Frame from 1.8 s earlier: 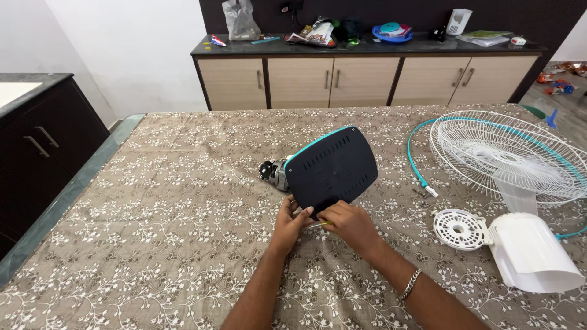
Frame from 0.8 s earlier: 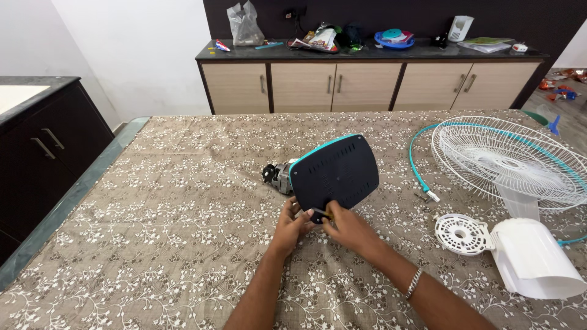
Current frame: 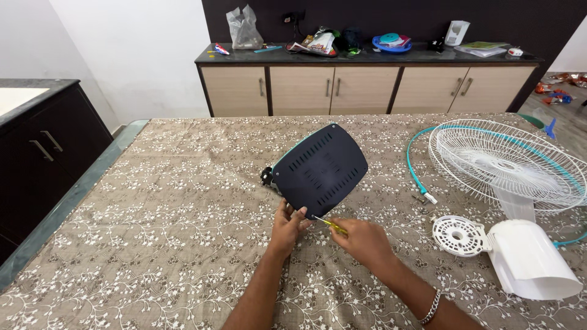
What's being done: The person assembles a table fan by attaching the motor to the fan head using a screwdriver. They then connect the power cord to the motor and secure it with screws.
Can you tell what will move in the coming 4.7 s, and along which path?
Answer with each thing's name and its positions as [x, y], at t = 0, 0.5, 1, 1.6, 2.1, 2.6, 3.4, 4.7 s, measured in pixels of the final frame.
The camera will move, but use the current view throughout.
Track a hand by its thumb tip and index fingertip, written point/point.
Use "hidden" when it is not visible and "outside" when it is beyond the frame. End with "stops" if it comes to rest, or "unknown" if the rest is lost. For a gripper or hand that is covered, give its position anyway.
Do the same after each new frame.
teal and black fan base with motor: [320, 171] [329, 182] [333, 183] stops
left hand: [303, 208]/[296, 194] [311, 215]/[300, 197] stops
right hand: [333, 231]/[332, 220] [332, 234]/[340, 225] [340, 240]/[346, 239] [335, 239]/[342, 238] [335, 243]/[340, 239] [331, 233]/[323, 242] [333, 233]/[326, 240] [330, 237]/[334, 234]

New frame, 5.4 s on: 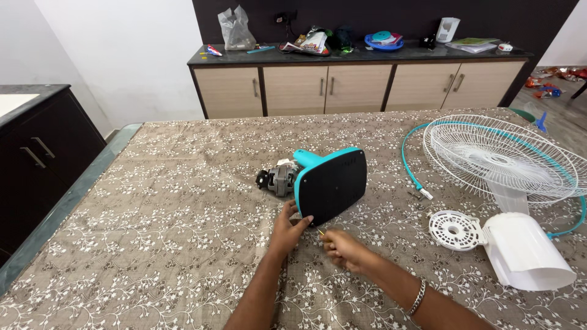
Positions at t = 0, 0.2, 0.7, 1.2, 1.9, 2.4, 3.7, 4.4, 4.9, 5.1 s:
yellow-handled screwdriver: [323, 234] [324, 232] [324, 233] [322, 231] [322, 234] [319, 232] [318, 234] [315, 231] [324, 243] [320, 219]
left hand: [310, 218]/[299, 200] [309, 216]/[298, 199] [309, 218]/[300, 201] [309, 218]/[299, 201] [310, 219]/[299, 204] [309, 217]/[296, 201] [309, 218]/[295, 201] [308, 219]/[296, 203] [304, 216]/[294, 199] [299, 216]/[288, 197]
right hand: [324, 237]/[322, 241] [322, 235]/[322, 238] [324, 235]/[327, 238] [330, 238]/[327, 230] [324, 232]/[321, 240] [320, 235]/[319, 236] [317, 236]/[313, 234] [314, 232]/[317, 242] [313, 225]/[314, 235] [313, 223]/[319, 234]

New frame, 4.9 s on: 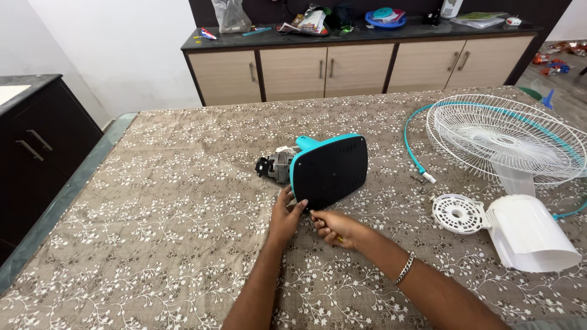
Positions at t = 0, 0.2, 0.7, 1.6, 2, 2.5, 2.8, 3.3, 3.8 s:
teal and black fan base with motor: [328, 171] [327, 170] [317, 168] [317, 174] [316, 172] [312, 173] [313, 173] [308, 164] [306, 160]
yellow-handled screwdriver: [326, 227] [321, 204] [419, 175] [410, 187] [384, 184] [368, 187] [363, 187] [363, 184] [357, 173]
left hand: [305, 201]/[294, 184] [300, 201]/[289, 182] [291, 195]/[286, 179] [288, 190]/[280, 180] [340, 194]/[360, 170] [328, 208]/[310, 172] [317, 201]/[269, 179] [287, 186]/[284, 184] [309, 189]/[295, 177]
right hand: [314, 210]/[316, 220] [315, 208]/[320, 219] [410, 187]/[409, 181] [407, 199]/[408, 196] [374, 192]/[373, 191] [361, 189]/[355, 190] [360, 190]/[351, 193] [356, 184]/[349, 184] [348, 175]/[345, 177]

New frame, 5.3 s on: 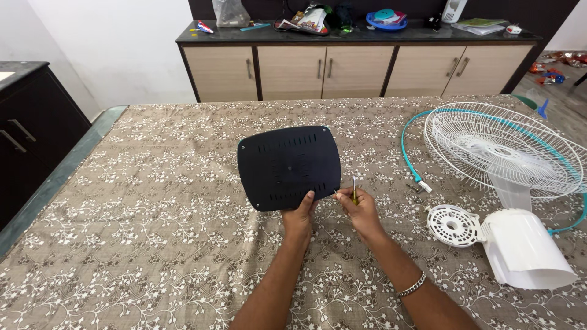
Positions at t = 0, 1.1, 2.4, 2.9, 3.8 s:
yellow-handled screwdriver: [354, 195] [357, 192] [359, 215] [361, 189] [365, 208]
left hand: [312, 193]/[295, 184] [317, 196]/[307, 187] [324, 199]/[314, 187] stops
right hand: [340, 196]/[338, 195] [341, 192]/[342, 186] [356, 196]/[350, 184] [370, 188]/[364, 180] [349, 204]/[349, 199]

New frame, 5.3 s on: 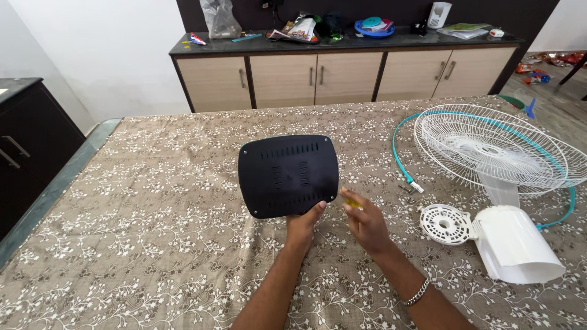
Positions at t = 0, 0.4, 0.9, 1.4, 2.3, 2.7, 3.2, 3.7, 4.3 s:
yellow-handled screwdriver: [352, 203] [355, 206] [354, 207] [350, 207] [344, 207] stops
right hand: [346, 209]/[344, 199] [350, 210]/[361, 206] [347, 210]/[357, 207] [344, 211]/[353, 206] [345, 216]/[348, 203] [337, 226]/[336, 215] [342, 222]/[341, 214] [347, 216]/[343, 207] [349, 214]/[346, 202]

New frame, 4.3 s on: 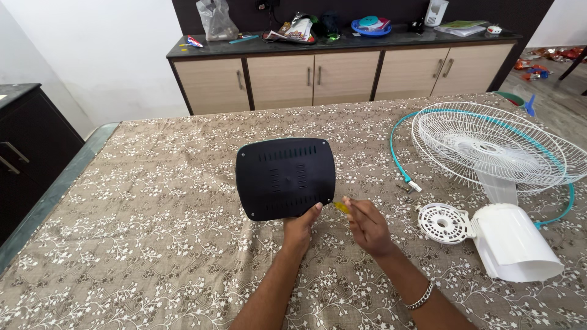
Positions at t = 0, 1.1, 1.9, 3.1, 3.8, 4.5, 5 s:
teal and black fan base with motor: [285, 179] [286, 178] [289, 179] [285, 179] [288, 179] [296, 177] [297, 178]
yellow-handled screwdriver: [341, 207] [338, 209] [341, 209] [344, 216] [341, 210] [353, 210] [346, 211]
right hand: [348, 215]/[345, 203] [343, 221]/[339, 211] [354, 219]/[344, 208] [340, 226]/[343, 213] [350, 218]/[344, 207] [346, 219]/[356, 206] [348, 219]/[349, 212]

